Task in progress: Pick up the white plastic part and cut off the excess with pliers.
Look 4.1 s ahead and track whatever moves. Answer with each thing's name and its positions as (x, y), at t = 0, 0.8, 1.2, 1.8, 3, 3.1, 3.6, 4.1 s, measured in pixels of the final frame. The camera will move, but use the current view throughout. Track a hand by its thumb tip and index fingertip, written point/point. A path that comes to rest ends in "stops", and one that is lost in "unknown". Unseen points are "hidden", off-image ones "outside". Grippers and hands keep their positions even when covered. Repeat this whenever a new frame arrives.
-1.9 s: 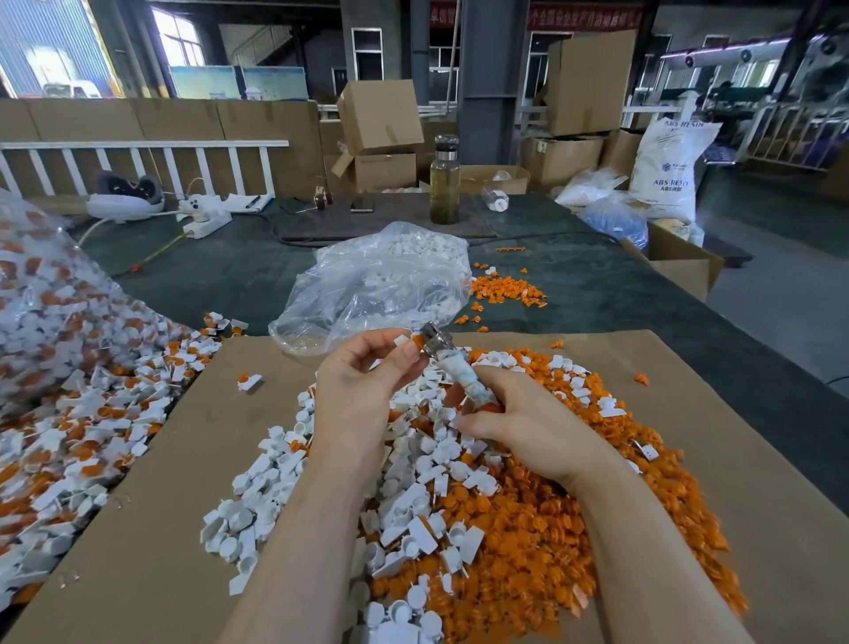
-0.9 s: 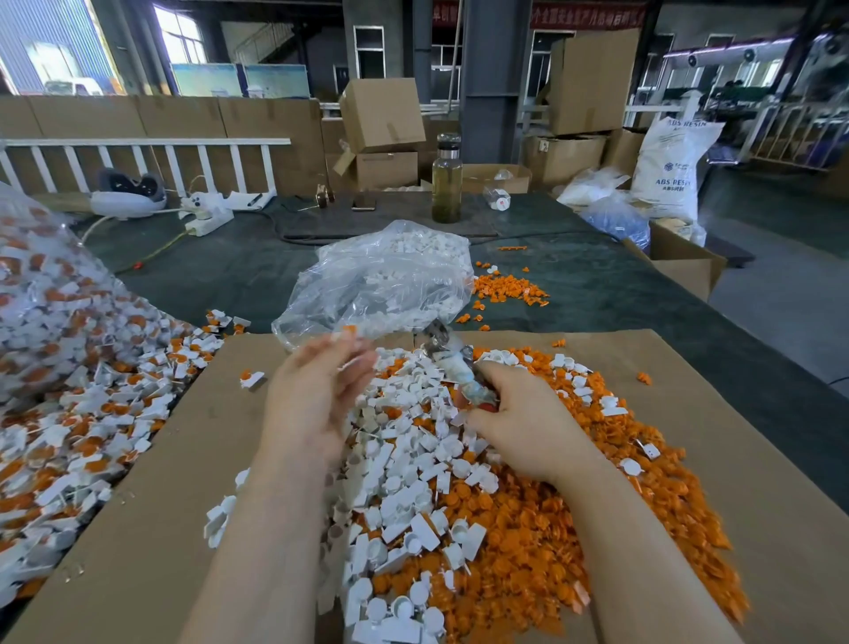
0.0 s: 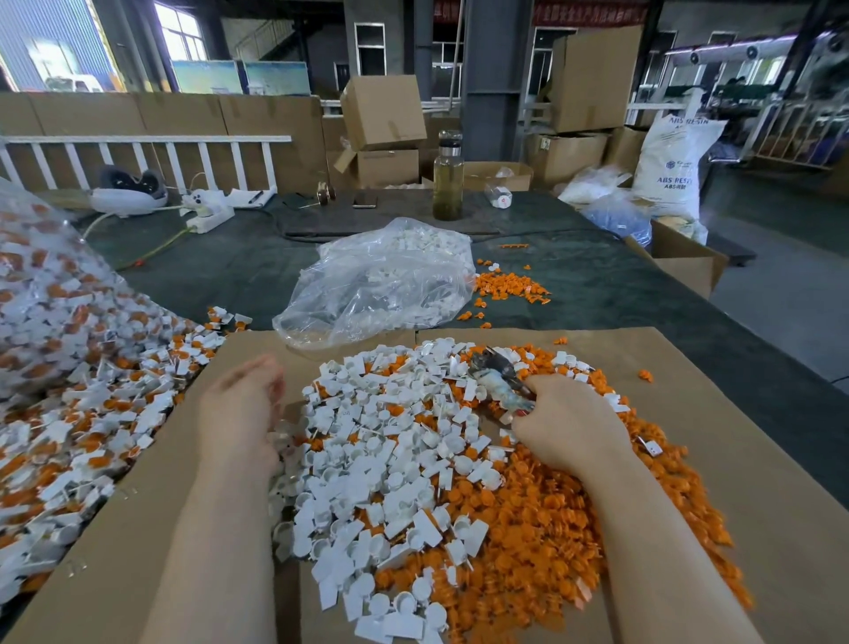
pliers with taped red handles: (501, 382) (530, 376) (503, 378) (515, 325) (510, 311) (504, 311) (501, 318) (497, 316)
small white plastic part: hidden hidden (382, 380) (414, 359) (437, 351) (439, 350) (458, 342) (464, 344)
left hand: (275, 365)/(278, 362) (380, 398)/(395, 379) (386, 383)/(391, 375) (431, 371)/(419, 350) (436, 333)/(444, 358) (443, 339)/(445, 351) (461, 350)/(465, 344) (468, 346)/(472, 342)
right hand: (516, 414)/(518, 401) (537, 405)/(556, 408) (525, 408)/(537, 414) (485, 360)/(491, 352) (476, 346)/(477, 344) (473, 347)/(473, 342) (475, 347)/(488, 345) (470, 349)/(482, 346)

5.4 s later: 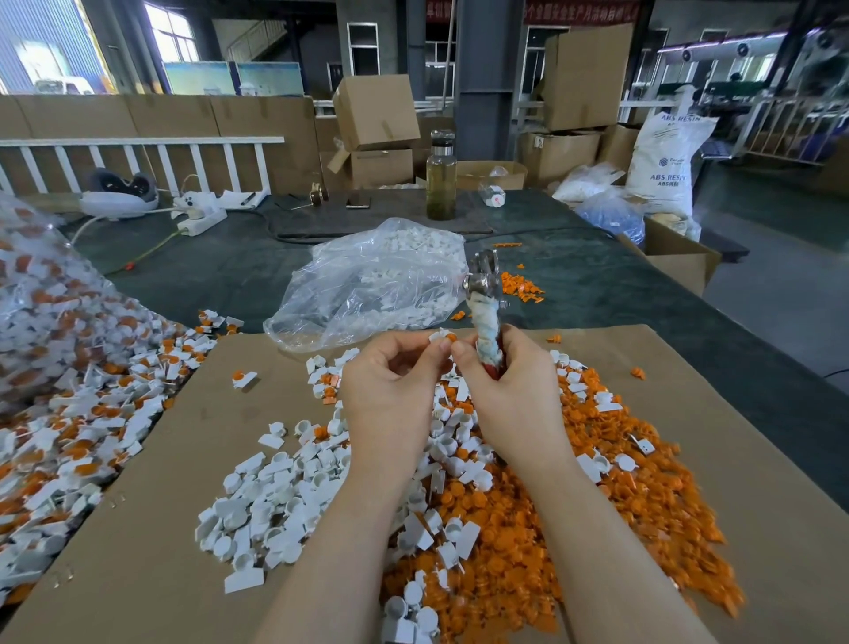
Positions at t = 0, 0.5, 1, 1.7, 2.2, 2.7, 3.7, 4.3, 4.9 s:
pliers with taped red handles: (484, 311) (484, 311) (461, 356) (450, 363) (475, 355) (510, 349) (492, 386) (495, 379) (490, 341)
small white plastic part: (439, 336) (440, 336) (405, 328) (401, 328) (229, 388) (180, 406) stops
small orange plastic piece: (451, 337) (452, 338) (421, 329) (414, 328) (220, 388) (209, 396) (186, 414) stops
small white plastic part: hidden hidden hidden hidden hidden hidden (405, 407) (406, 363) (437, 377)
left hand: (444, 340)/(442, 337) (442, 341)/(441, 339) (411, 333)/(408, 330) (410, 334)/(407, 331) (233, 388)/(238, 378) (232, 372)/(234, 372) (417, 410)/(413, 393) (397, 358)/(425, 346) (421, 383)/(447, 360)
right hand: (451, 339)/(463, 358) (451, 340)/(459, 351) (446, 401)/(452, 391) (459, 410)/(441, 411) (472, 391)/(479, 393) (508, 383)/(513, 390) (508, 414)/(516, 406) (509, 406)/(519, 395) (481, 377)/(484, 373)

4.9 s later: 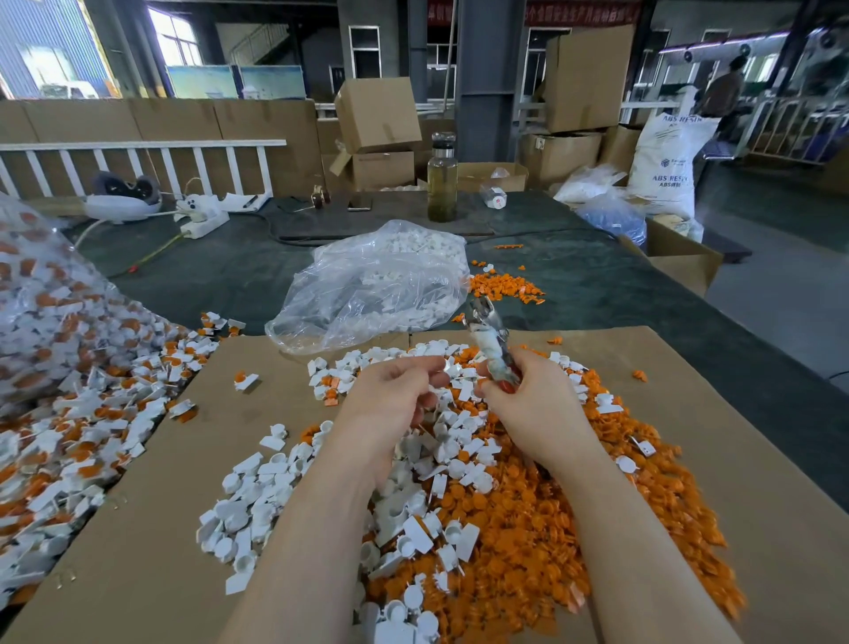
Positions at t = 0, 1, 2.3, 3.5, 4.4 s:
pliers with taped red handles: (490, 343) (500, 320) (487, 322) (468, 338) (468, 345)
small white plastic part: (436, 378) (432, 368) (452, 347) (424, 354) (422, 354)
small orange plastic piece: hidden (465, 357) (464, 347) (436, 357) (435, 355)
left hand: (421, 384)/(447, 362) (432, 360)/(413, 357) (461, 343)/(464, 338) (431, 355)/(427, 351) (428, 358)/(426, 352)
right hand: (481, 379)/(484, 375) (471, 353)/(468, 347) (463, 350)/(475, 351) (449, 369)/(453, 366) (451, 382)/(454, 377)

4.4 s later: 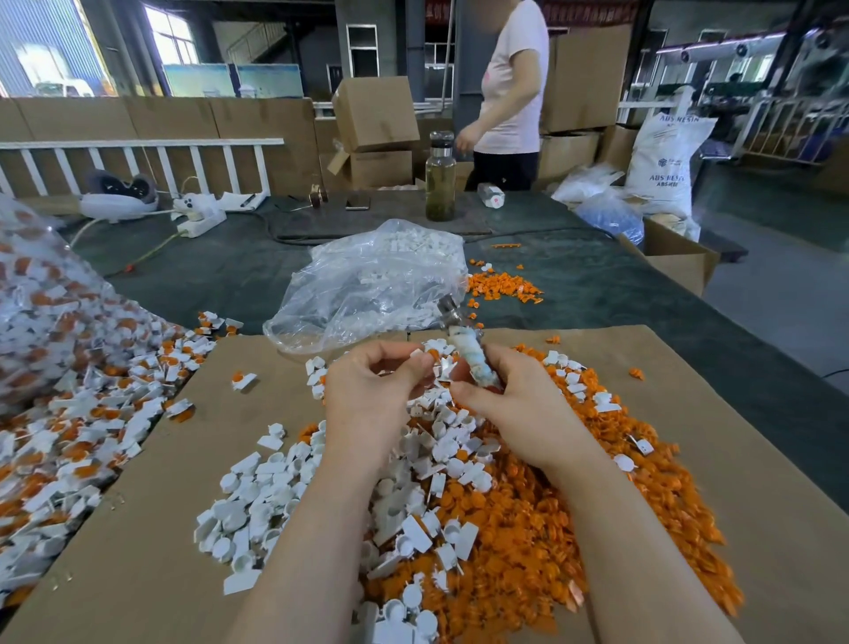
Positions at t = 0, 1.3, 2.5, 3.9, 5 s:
pliers with taped red handles: (467, 344) (466, 354) (420, 353) (487, 368) (489, 309)
small white plastic part: (421, 353) (279, 363) (205, 381) stops
small orange plastic piece: (434, 355) (269, 358) hidden hidden hidden
small white plastic part: hidden hidden hidden (412, 407) (391, 376)
left hand: (426, 357)/(425, 351) (280, 359)/(287, 358) (447, 374)/(432, 362) (420, 409)/(419, 390) (427, 355)/(426, 359)
right hand: (450, 381)/(452, 376) (466, 395)/(467, 390) (439, 422)/(431, 370) (506, 392)/(521, 387) (470, 363)/(467, 359)

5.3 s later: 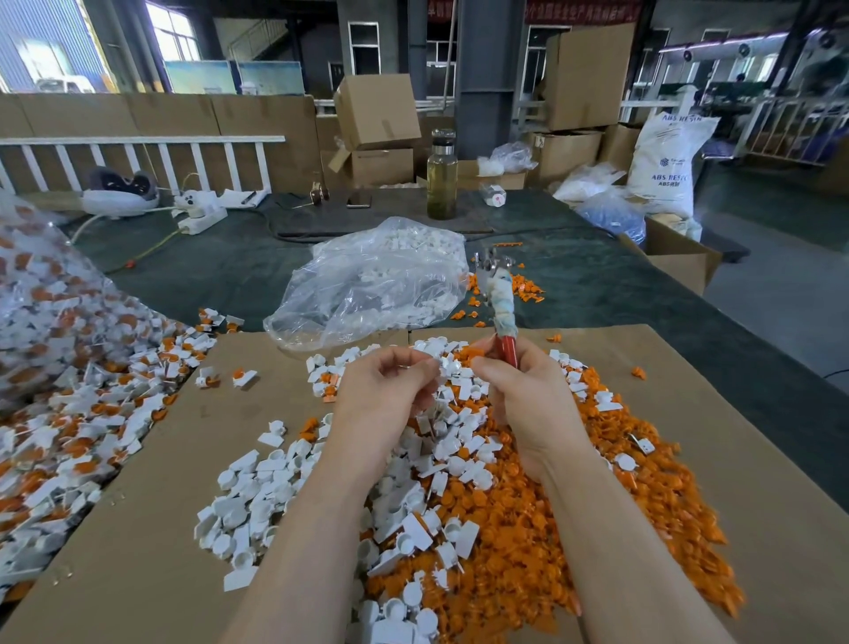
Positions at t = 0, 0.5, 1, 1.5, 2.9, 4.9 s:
pliers with taped red handles: (501, 300) (489, 301) (488, 301) (483, 302) (452, 357) (485, 375)
small white plastic part: (409, 367) (435, 357) (444, 345) (449, 345) (390, 335) hidden
small orange plastic piece: (468, 355) (458, 354) (458, 344) (461, 344) (404, 335) hidden
left hand: (433, 360)/(435, 365) (444, 361)/(426, 353) (457, 355)/(446, 347) (459, 354)/(450, 346) (398, 339)/(395, 335) (234, 370)/(234, 360)
right hand: (472, 358)/(469, 351) (464, 346)/(465, 345) (463, 342)/(469, 341) (460, 343)/(467, 351) (457, 414)/(459, 391) (507, 401)/(517, 407)

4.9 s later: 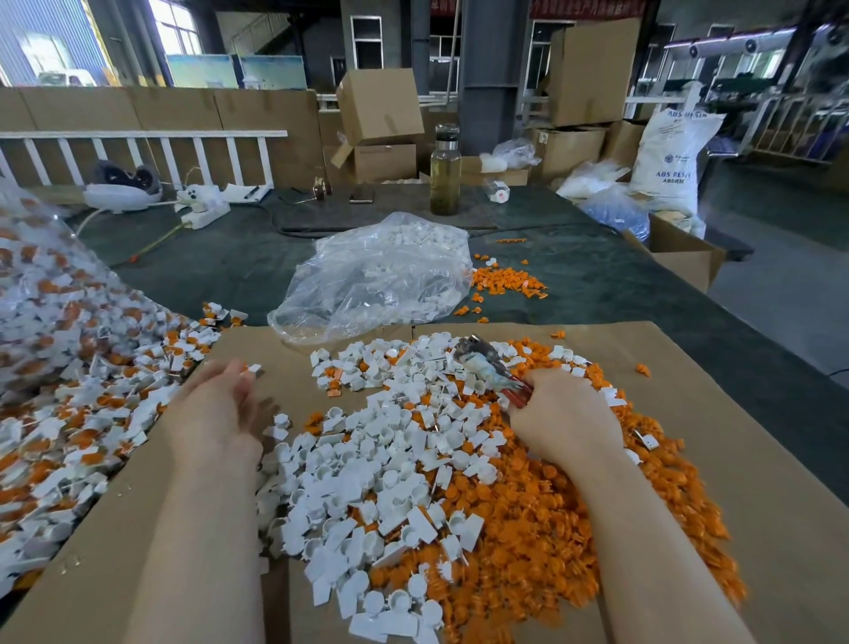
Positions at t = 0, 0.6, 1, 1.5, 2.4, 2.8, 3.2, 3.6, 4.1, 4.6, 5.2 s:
pliers with taped red handles: (490, 370) (487, 386) (494, 348) (500, 301) (499, 297) (503, 295) (495, 295) (483, 297) (471, 330) (487, 298) (486, 310)
small white plastic part: hidden hidden (405, 360) (427, 354) (455, 341) (462, 337) (461, 338) (442, 336) (414, 328) (452, 339) (428, 335)
small orange plastic piece: hidden hidden hidden (471, 350) (471, 340) (475, 337) (472, 337) (455, 337) (427, 330) (464, 340) (442, 335)
left hand: (239, 364)/(239, 353) (284, 387)/(287, 388) (413, 369)/(417, 351) (444, 362)/(437, 339) (466, 351)/(457, 346) (470, 342)/(471, 337) (469, 346)/(471, 337) (447, 335)/(445, 337) (421, 330)/(417, 328) (460, 341)/(457, 339) (434, 337)/(433, 337)
right hand: (512, 396)/(521, 403) (518, 415)/(525, 416) (496, 376)/(507, 393) (477, 347)/(481, 350) (475, 338)/(481, 335) (475, 337)/(482, 336) (472, 337)/(478, 342) (463, 350)/(461, 339) (460, 383)/(467, 384) (466, 339)/(470, 345) (467, 362)/(471, 363)

